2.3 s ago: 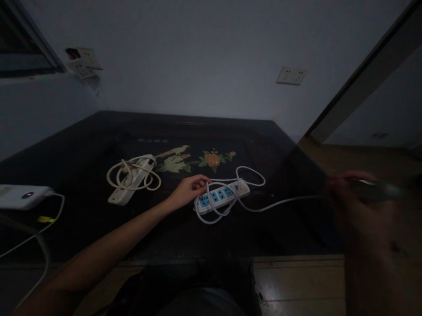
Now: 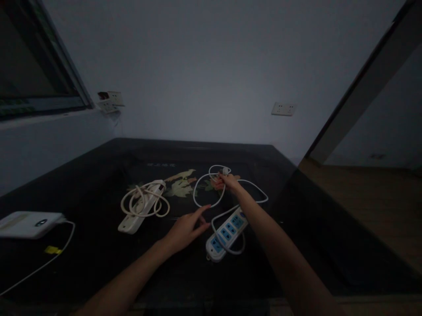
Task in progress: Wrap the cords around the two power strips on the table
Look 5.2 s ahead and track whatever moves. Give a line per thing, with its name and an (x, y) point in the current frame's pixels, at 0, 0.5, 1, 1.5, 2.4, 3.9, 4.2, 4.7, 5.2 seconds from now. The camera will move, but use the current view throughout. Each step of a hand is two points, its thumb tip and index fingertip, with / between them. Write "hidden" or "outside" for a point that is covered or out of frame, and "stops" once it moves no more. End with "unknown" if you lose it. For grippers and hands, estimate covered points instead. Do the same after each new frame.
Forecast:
white power strip with blue sockets and cord: (228, 233) (229, 232) (230, 231) (228, 234) (221, 243) (224, 237) (218, 231) (204, 227) (203, 228)
left hand: (209, 226)/(212, 208) (212, 210)/(213, 205) (213, 206)/(217, 203) (222, 214)/(228, 214) (215, 217)/(217, 215) (220, 266)/(213, 226) (211, 255)/(202, 220) (199, 246)/(188, 218) (196, 255)/(193, 220)
right hand: (218, 173)/(219, 178) (222, 180)/(225, 182) (255, 165)/(261, 162) (300, 128)/(299, 129) (251, 165)/(250, 166) (243, 247)/(238, 250) (241, 249)/(240, 250) (225, 278)/(217, 272) (230, 274)/(227, 272)

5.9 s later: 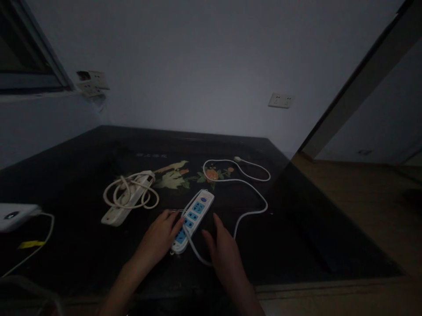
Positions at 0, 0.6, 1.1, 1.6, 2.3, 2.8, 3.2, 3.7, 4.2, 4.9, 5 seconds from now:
white power strip with blue sockets and cord: (193, 219) (208, 207) (205, 189) (194, 189) (192, 188) (193, 187) (197, 190) (197, 192) (197, 193) (196, 189) (195, 189)
left hand: (183, 218)/(184, 214) (204, 219)/(206, 205) (203, 198)/(203, 186) (197, 193)/(189, 181) (191, 185)/(189, 180) (192, 186)/(194, 181) (193, 189)/(198, 183) (194, 189)/(198, 186) (192, 187)/(198, 186) (191, 185)/(196, 183) (191, 187)/(196, 183)
right hand: (205, 233)/(210, 215) (207, 218)/(219, 196) (210, 196)/(212, 178) (195, 222)/(204, 219) (200, 212)/(195, 214) (205, 206)/(203, 211) (209, 206)/(206, 210) (209, 206)/(206, 209) (216, 204)/(213, 205) (204, 213)/(202, 212) (204, 213)/(202, 212)

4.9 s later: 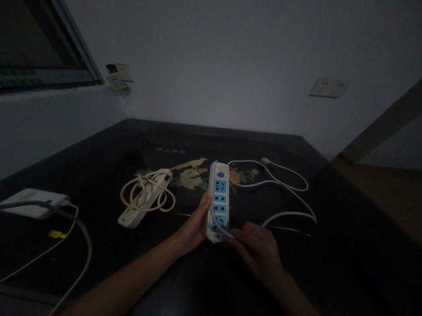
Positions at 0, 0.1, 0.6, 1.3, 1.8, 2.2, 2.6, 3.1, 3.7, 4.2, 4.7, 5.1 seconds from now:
white power strip with blue sockets and cord: (219, 201) (218, 200) (219, 197) (219, 196) (219, 197) (217, 195) (218, 191) (221, 192) (223, 196) (222, 196) (223, 201) (222, 202)
right hand: (231, 237)/(227, 234) (231, 237)/(226, 233) (230, 239)/(225, 235) (228, 234)/(221, 227) (227, 240)/(218, 235) (226, 243)/(216, 233) (237, 227)/(238, 232) (247, 222)/(249, 227) (248, 221)/(249, 226) (229, 236)/(225, 228) (226, 238)/(221, 238) (225, 240)/(223, 240)

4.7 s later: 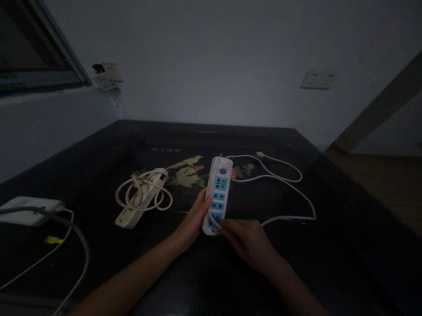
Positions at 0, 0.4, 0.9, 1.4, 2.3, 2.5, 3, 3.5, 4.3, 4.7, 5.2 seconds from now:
white power strip with blue sockets and cord: (218, 196) (217, 196) (218, 196) (221, 197) (218, 198) (220, 199) (225, 204) (227, 203) (254, 244) (242, 249) (225, 213)
left hand: (213, 196)/(215, 189) (212, 196)/(216, 192) (213, 196)/(216, 193) (213, 197)/(218, 191) (210, 193)/(220, 198) (210, 194)/(223, 202) (209, 198)/(233, 212) (211, 199)/(233, 219) (220, 237)/(226, 232) (231, 244)/(228, 235) (219, 213)/(217, 204)
right hand: (222, 231)/(217, 231) (221, 232)/(220, 233) (231, 218)/(234, 221) (234, 217)/(234, 222) (231, 221)/(232, 232) (231, 224)/(230, 235) (231, 241)/(231, 251) (234, 229)/(242, 239) (260, 231)/(260, 230) (231, 204)/(238, 208) (215, 201)/(215, 207)

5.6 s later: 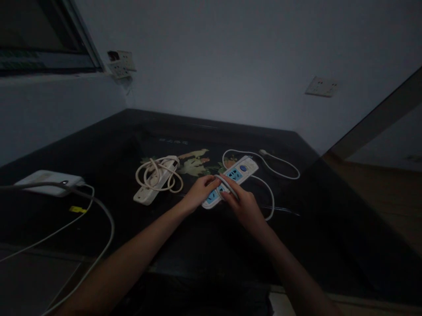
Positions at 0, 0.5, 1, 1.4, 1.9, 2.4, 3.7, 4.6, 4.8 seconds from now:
white power strip with blue sockets and cord: (230, 181) (235, 180) (236, 183) (237, 181) (243, 190) (234, 177) (232, 172) stops
left hand: (222, 179)/(222, 184) (228, 184)/(230, 178) (232, 190)/(229, 182) (232, 191)/(226, 184) (231, 207)/(228, 185) (227, 189)/(222, 185) (228, 183)/(225, 182) stops
right hand: (222, 194)/(219, 176) (227, 195)/(226, 175) (229, 196)/(225, 179) (237, 189)/(230, 181) (233, 188)/(227, 193) (232, 189)/(223, 192) (234, 192)/(229, 198) (232, 194)/(227, 199) (231, 195)/(226, 199)

